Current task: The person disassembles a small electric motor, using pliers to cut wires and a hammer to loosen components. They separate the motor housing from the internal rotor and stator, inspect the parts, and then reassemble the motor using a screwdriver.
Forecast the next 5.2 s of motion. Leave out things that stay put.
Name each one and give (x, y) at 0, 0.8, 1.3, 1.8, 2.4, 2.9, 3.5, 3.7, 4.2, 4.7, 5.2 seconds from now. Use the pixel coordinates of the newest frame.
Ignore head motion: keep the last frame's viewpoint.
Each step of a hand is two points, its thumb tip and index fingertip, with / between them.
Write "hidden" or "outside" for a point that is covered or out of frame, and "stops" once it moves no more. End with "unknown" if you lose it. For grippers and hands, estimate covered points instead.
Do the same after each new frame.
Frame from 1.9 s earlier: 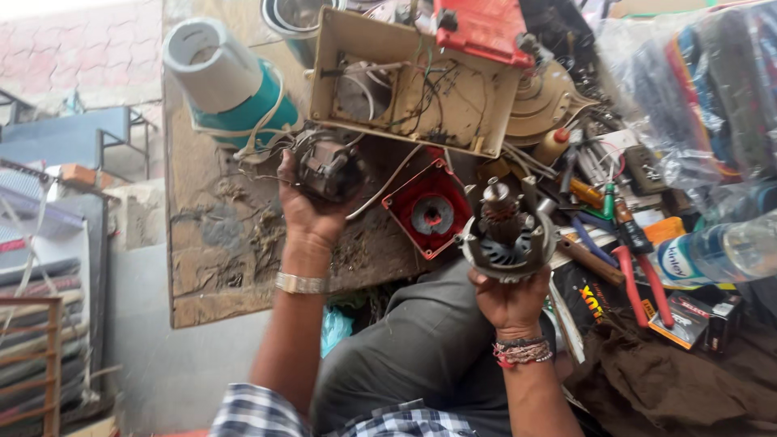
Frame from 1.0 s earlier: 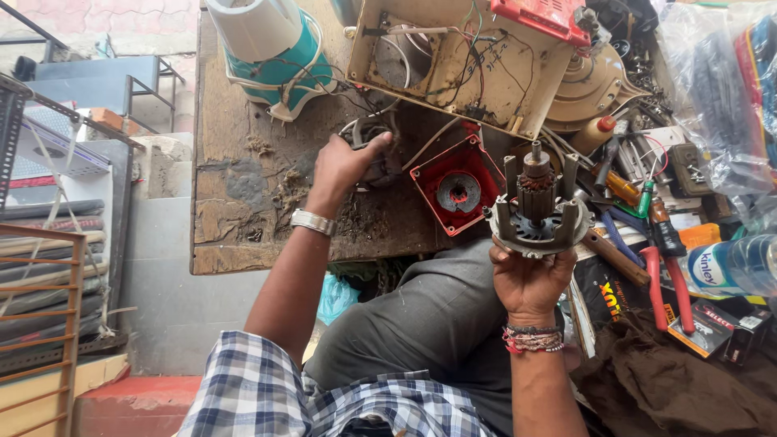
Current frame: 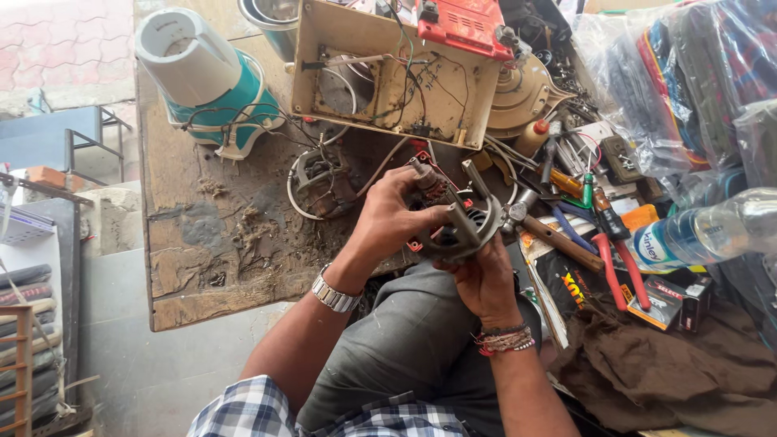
motor stator with frame and wires: (323, 180) (323, 180) (323, 180) (323, 180) (323, 180) (315, 174) (308, 151) (320, 144) (343, 142) (332, 156) (315, 142)
motor rotor with black fan: (439, 200) (300, 151) (324, 184) (375, 200) (426, 205) (425, 206) (422, 205) (422, 205) (431, 203) (427, 203) (456, 197)
grey metal motor end bracket: (463, 226) (495, 203) (516, 169) (496, 181) stops
left hand: (455, 214)/(441, 189) (287, 147)/(279, 130) (326, 186)/(315, 170) (371, 197)/(366, 183) (342, 190)/(277, 168) (337, 175)/(287, 171) (277, 154)/(324, 145) (290, 154)/(331, 136) (313, 158)/(355, 126) (315, 164)/(356, 135) (303, 164)/(334, 135)
right hand: (487, 242)/(473, 209) (516, 234)/(508, 195) (507, 206)/(546, 167) (389, 265)/(414, 192) (452, 241)/(443, 203) (450, 240)/(440, 203) (449, 240)/(440, 204) (448, 238)/(441, 203) (454, 237)/(447, 199) (451, 239)/(443, 202) (477, 236)/(489, 196)

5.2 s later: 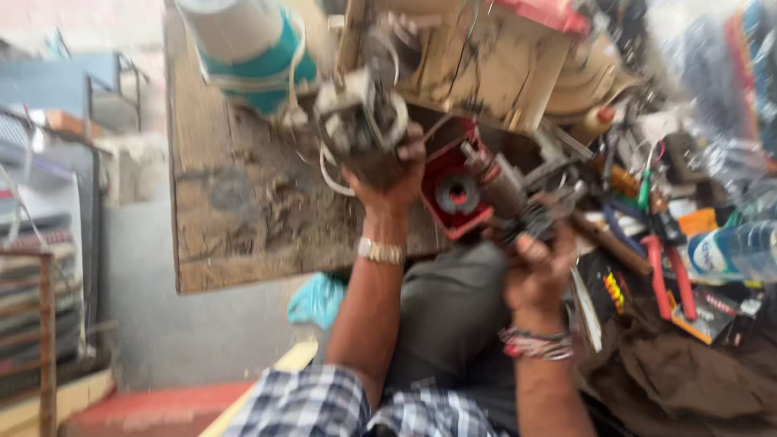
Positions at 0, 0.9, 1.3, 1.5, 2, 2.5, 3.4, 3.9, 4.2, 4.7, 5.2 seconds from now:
motor stator with frame and wires: (362, 124) (470, 150) (477, 167) (459, 140) (263, 112) (296, 113) (262, 121) (273, 118) (279, 120) (321, 127) (362, 142)
motor rotor with black fan: (504, 192) (467, 174) stops
left hand: (338, 143)/(374, 113) (418, 159)/(463, 136) (428, 164)/(477, 141) (405, 150)/(450, 129) (229, 152)/(239, 122) (263, 146)/(275, 123) (231, 155)/(240, 135) (239, 154)/(250, 136) (243, 151)/(253, 135) (300, 133)/(289, 136) (360, 136)/(336, 139)
right hand: (525, 238)/(540, 194) (481, 220)/(515, 163) (452, 229)/(522, 123) (445, 203)/(520, 148) (349, 150)/(350, 142) (343, 143)/(350, 134) (335, 149)/(337, 147) (335, 168)/(342, 169) (328, 170)/(336, 168) (365, 232)/(370, 219) (394, 234)/(398, 227)

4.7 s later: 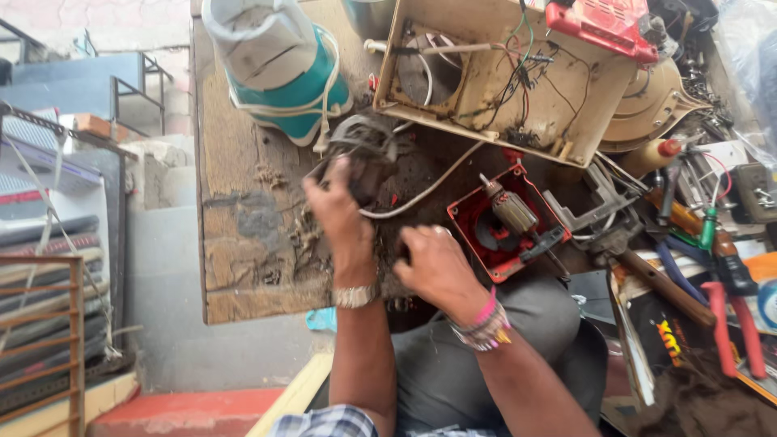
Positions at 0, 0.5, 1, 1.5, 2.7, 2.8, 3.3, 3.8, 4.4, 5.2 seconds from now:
motor stator with frame and wires: (361, 155) (406, 174) (392, 176) (420, 219) stops
motor rotor with black fan: (515, 214) (515, 214) (515, 214) (515, 214) (507, 216) (509, 227) (524, 229) (529, 232) (562, 241) (545, 225)
left hand: (338, 159)/(325, 159) (401, 160)/(375, 161) (365, 173)/(356, 180) (457, 262)/(457, 267) (447, 205)/(454, 202) (456, 189)/(463, 187) (482, 170)/(488, 168) (504, 174)/(513, 171) (576, 230)/(595, 182) (563, 199)/(555, 164)
right hand: (402, 264)/(408, 249) (435, 273)/(441, 266) (449, 283)/(457, 280) (462, 277)/(483, 275) (508, 266)/(560, 235) (505, 283)/(561, 248) (520, 289)/(573, 252) (528, 291)/(578, 251) (616, 295)/(562, 237) (585, 285)/(567, 227)

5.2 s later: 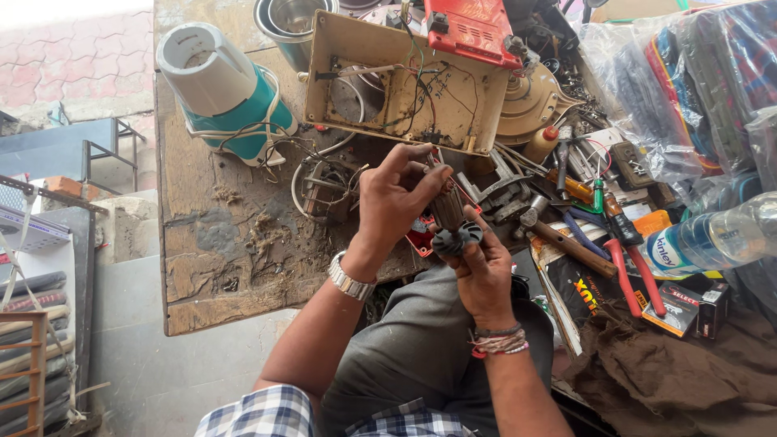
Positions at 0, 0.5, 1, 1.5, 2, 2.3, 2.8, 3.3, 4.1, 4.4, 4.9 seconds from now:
motor stator with frame and wires: (329, 192) (329, 192) (329, 192) (329, 192) (329, 192) (330, 188) (343, 92) (548, 1) (697, 116) (701, 130) (688, 158)
motor rotor with black fan: (448, 209) (446, 209) (453, 214) (463, 223) (466, 218) (468, 218) (462, 203) (482, 165) (499, 181) (509, 186) (516, 197)
left hand: (442, 174)/(432, 150) (440, 168)/(428, 153) (430, 185)/(436, 152) (389, 185)/(379, 189) (350, 220)/(279, 158) (351, 211)/(289, 161) (350, 114)/(311, 30) (484, 78)/outside (545, 183)/outside (551, 187)/outside (537, 205)/outside
right hand: (476, 243)/(464, 208) (454, 247)/(473, 217) (496, 236)/(454, 226) (504, 241)/(453, 220) (507, 238)/(457, 215) (507, 239)/(458, 216) (503, 235)/(454, 199) (527, 205)/(470, 153) (559, 188)/(506, 142) (562, 200)/(534, 150) (567, 206)/(537, 153)

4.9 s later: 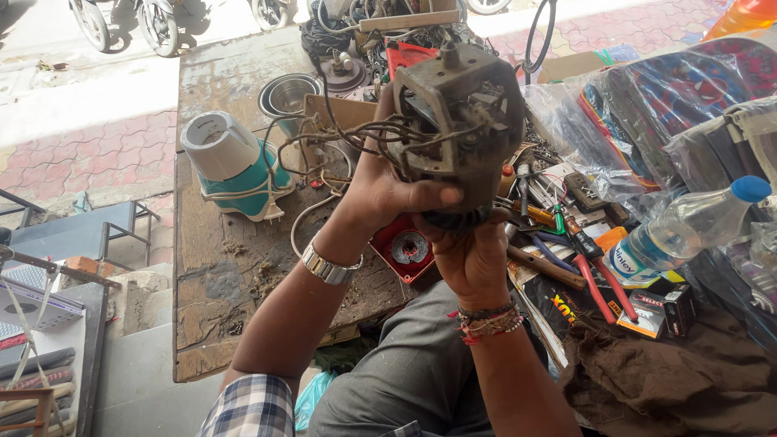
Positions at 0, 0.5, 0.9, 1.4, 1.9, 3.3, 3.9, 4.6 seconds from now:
motor stator with frame and wires: (458, 127) (433, 155) (417, 174) (402, 168) (394, 166) (385, 173) (387, 176) (387, 180)
motor rotor with black fan: (458, 216) (470, 221) (457, 235) (451, 235) (453, 237) (445, 232) (454, 238) hidden
left hand: (451, 199)/(423, 83) (472, 205)/(435, 138) (459, 210)/(399, 170) (451, 211)/(394, 181) (446, 208)/(387, 185) (441, 215)/(379, 180) (443, 210)/(382, 184) (444, 217)/(374, 184)
right hand: (493, 218)/(468, 184) (467, 232)/(495, 189) (435, 243)/(461, 217) (437, 247)/(463, 221) (436, 250)/(463, 219) (430, 256)/(467, 219) (436, 258)/(467, 225) (424, 227)/(439, 192)

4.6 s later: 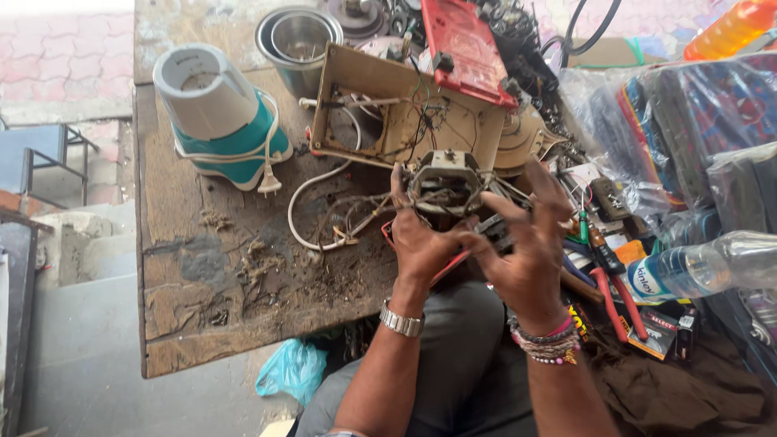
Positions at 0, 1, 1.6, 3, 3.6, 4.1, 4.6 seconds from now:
motor stator with frame and wires: (444, 189) (438, 191) (411, 180) (396, 169) (397, 169) (393, 170) (391, 184)
motor rotor with black fan: hidden (457, 226) (447, 218) (433, 205) (432, 201) (427, 202) (426, 209)
left hand: (475, 218)/(392, 163) (466, 213)/(402, 170) (413, 202)/(423, 175) (389, 187)/(408, 166) (389, 184)/(409, 164) (381, 186)/(400, 166) (379, 192)/(404, 175)
right hand: (460, 235)/(488, 197) (439, 241)/(460, 181) (431, 247)/(475, 203) (606, 185)/(609, 179) (590, 186)/(592, 176) (599, 145)/(604, 147) (460, 236)/(470, 222)

